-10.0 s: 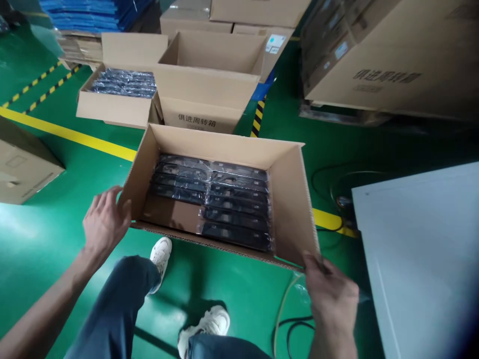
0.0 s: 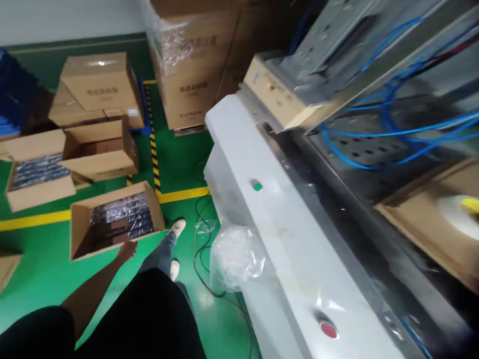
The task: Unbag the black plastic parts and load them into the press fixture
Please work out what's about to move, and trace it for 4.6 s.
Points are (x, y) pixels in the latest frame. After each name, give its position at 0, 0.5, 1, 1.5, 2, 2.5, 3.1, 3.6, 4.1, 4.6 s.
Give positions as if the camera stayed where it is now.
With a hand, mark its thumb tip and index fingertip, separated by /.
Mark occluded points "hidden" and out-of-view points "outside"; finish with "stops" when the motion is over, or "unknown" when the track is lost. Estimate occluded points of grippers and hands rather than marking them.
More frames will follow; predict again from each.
long black plastic part: hidden hidden (116, 234) (105, 218) (104, 262) (89, 321) (73, 315) (73, 309) (83, 323) (86, 327)
clear plastic bag: hidden hidden (116, 234) (106, 217) (105, 260) (87, 321) (73, 311) (73, 304) (85, 318) (88, 323)

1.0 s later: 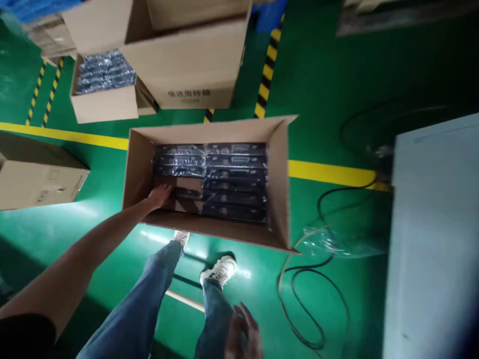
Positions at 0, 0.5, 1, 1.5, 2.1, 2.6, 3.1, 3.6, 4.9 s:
long black plastic part: (178, 204) (171, 183) (163, 303) outside outside outside outside outside outside
clear plastic bag: (178, 204) (173, 181) (166, 299) outside outside outside outside outside outside
left hand: (173, 198)/(172, 190) (175, 197)/(173, 183) (152, 339)/(179, 307) outside outside outside outside outside outside

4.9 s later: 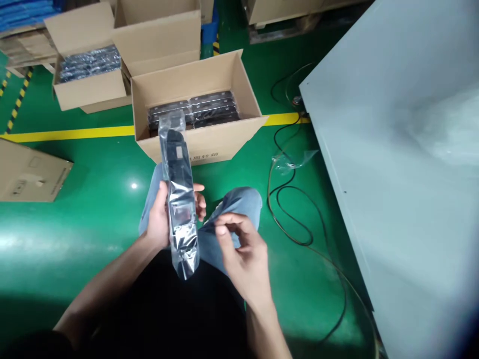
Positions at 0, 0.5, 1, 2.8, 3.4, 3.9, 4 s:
long black plastic part: (180, 202) (186, 200) (202, 208) hidden (194, 214) (183, 211) (180, 211)
clear plastic bag: (180, 196) (186, 194) (202, 202) (210, 226) (223, 228) (222, 219) (225, 223)
left hand: (164, 177)/(200, 189) (170, 179)/(214, 189) (212, 203)/(206, 202) unknown
right hand: (217, 224)/(217, 221) (195, 248)/(200, 238) (200, 230)/(211, 202) (238, 210)/(228, 212) (258, 229)/(246, 223) (269, 231)/(259, 228) (275, 230)/(264, 229)

